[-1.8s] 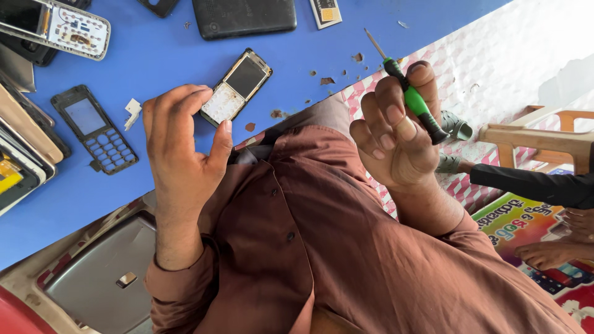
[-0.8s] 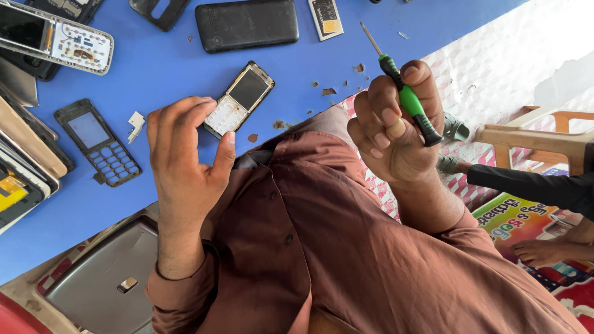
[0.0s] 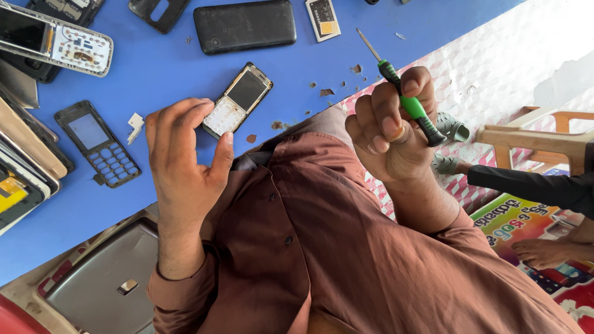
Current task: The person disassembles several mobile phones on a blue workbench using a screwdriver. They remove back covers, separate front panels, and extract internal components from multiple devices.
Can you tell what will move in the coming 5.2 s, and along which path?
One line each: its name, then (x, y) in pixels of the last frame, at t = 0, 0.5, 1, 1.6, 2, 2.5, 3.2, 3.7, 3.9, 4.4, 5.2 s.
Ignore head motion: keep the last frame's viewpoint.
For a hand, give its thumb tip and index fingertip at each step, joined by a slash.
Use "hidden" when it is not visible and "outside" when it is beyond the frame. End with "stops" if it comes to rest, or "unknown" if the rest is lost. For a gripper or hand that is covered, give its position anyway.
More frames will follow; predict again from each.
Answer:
green and black screwdriver: (407, 98) (373, 130) (363, 122) (425, 91) (334, 58) (321, 83) (317, 84) (319, 81) (319, 81) (320, 83) (313, 89)
phone board with screen and white keypad: (237, 101) (238, 100) (237, 100) (232, 92) (228, 93) stops
left hand: (230, 131)/(210, 106) (231, 130)/(211, 105) (238, 136)/(207, 109) (231, 126)/(198, 93) (226, 129)/(188, 89) (227, 127)/(194, 89) (226, 126)/(202, 95) stops
right hand: (400, 128)/(411, 97) (357, 113)/(363, 121) (353, 124)/(352, 123) (420, 117)/(385, 105) (300, 75)/(301, 60) (287, 95)/(298, 78) (283, 93)/(293, 79) (288, 86)/(298, 78) (283, 86)/(295, 75) (286, 89)/(297, 78) (273, 90)/(289, 78)

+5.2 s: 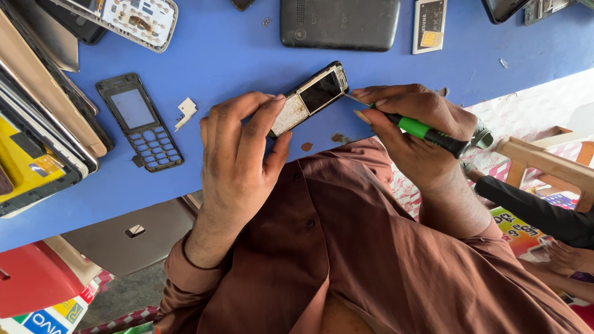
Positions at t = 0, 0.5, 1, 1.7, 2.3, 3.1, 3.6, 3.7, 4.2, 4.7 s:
green and black screwdriver: (411, 126) (410, 121) (467, 117) (427, 107) (413, 139) (441, 94) (443, 81) (444, 85) (423, 154) (402, 178)
left hand: (288, 131)/(279, 100) (286, 133)/(277, 97) (289, 133)/(281, 98) (291, 132)/(282, 97) (291, 129)/(286, 95) (292, 130)/(285, 98) (291, 131)/(285, 97) (292, 133)/(286, 96) (274, 121)/(278, 88) (258, 116)/(282, 84)
right hand: (359, 108)/(386, 104) (357, 113)/(383, 102) (420, 111)/(444, 91) (378, 106)/(399, 92) (371, 122)/(383, 114) (405, 82)/(411, 82) (405, 75)/(426, 64) (407, 85)/(426, 68) (385, 150)/(394, 141) (378, 162)/(375, 163)

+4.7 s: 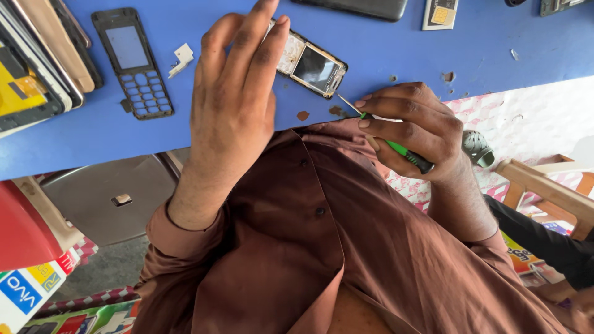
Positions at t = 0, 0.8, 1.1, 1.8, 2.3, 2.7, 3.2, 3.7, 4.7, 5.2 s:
green and black screwdriver: (392, 143) (395, 167) (388, 152) (370, 150) (371, 149) (377, 142) (384, 167) (394, 154) (434, 130) (457, 119)
phone board with screen and white keypad: (298, 60) (311, 71) (304, 64) (298, 58) (299, 55) (302, 57) (309, 74) (295, 63) (307, 77) (311, 85)
left hand: (250, 66)/(275, 28) (324, 96)/(342, 57) (315, 79)/(330, 47) (304, 81)/(319, 38) (307, 76)/(322, 36) (308, 82)/(323, 38) (310, 120)/(332, 66) (307, 86)/(322, 61) (320, 113)/(312, 44) (325, 125)/(318, 49)
right hand: (368, 128)/(365, 124) (365, 145)/(373, 145) (366, 131)/(371, 128) (339, 127)/(346, 123) (341, 127)/(348, 122) (349, 119)/(352, 113) (355, 138)/(362, 143) (364, 130)/(366, 126) (415, 126)/(412, 111) (448, 117)/(436, 102)

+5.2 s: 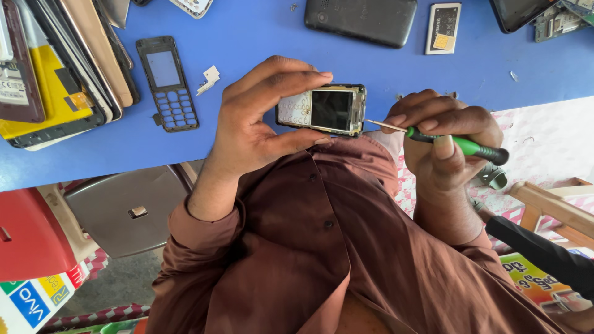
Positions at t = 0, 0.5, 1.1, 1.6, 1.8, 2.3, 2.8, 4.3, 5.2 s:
green and black screwdriver: (453, 143) (454, 131) (439, 122) (438, 117) (434, 115) (437, 112) (434, 104) (441, 112) (439, 114)
phone board with screen and white keypad: (317, 109) (320, 111) (313, 105) (314, 104) (314, 108) (313, 105) (314, 106) (324, 92) (329, 89)
left hand: (329, 145)/(324, 78) (335, 145)/(331, 82) (332, 137)/(322, 77) (334, 136)/(320, 80) (332, 137)/(323, 79) (334, 134)/(320, 78) (334, 133)/(321, 80) (331, 122)/(328, 70) (333, 118)/(331, 71)
right hand: (444, 141)/(434, 127) (440, 129)/(424, 124) (422, 127)/(409, 117) (431, 117)/(412, 113) (430, 115)/(409, 110) (436, 112)/(407, 110) (437, 95)/(406, 105) (419, 106)/(410, 104) (418, 106)/(413, 98)

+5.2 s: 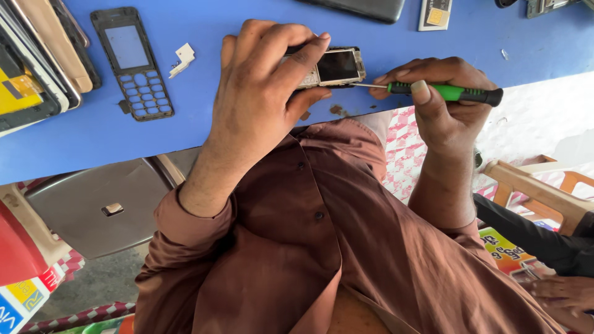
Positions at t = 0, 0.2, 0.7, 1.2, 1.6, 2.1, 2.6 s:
green and black screwdriver: (438, 91) (440, 89) (441, 106) (441, 75) (429, 81) (433, 53) (452, 83)
phone board with screen and white keypad: (319, 68) (319, 68) (326, 68) (325, 70) (327, 71) (327, 76) (279, 58)
left hand: (325, 99)/(322, 46) (318, 90)/(315, 55) (316, 70)/(313, 70) (313, 71)/(310, 73) (312, 74)/(309, 78) (315, 70)/(309, 81) (277, 71)/(263, 70)
right hand: (417, 83)/(410, 75) (416, 79)/(411, 71) (426, 105)/(413, 91) (426, 53)/(413, 60) (406, 52)/(402, 65) (406, 29)/(396, 53) (443, 96)/(436, 56)

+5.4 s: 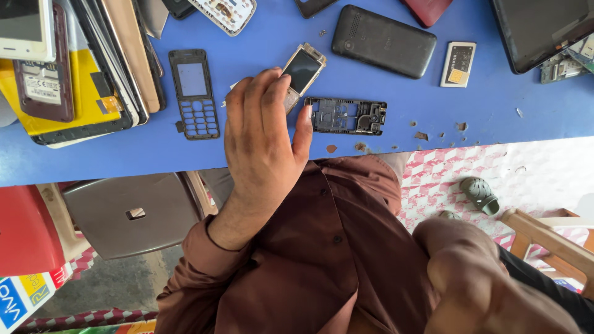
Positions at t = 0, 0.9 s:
phone board with screen and white keypad: (294, 80) (283, 88)
black phone inner housing: (344, 116) (357, 114)
left hand: (306, 108)/(281, 78) (343, 133)/(325, 95)
right hand: outside (487, 211)/(470, 195)

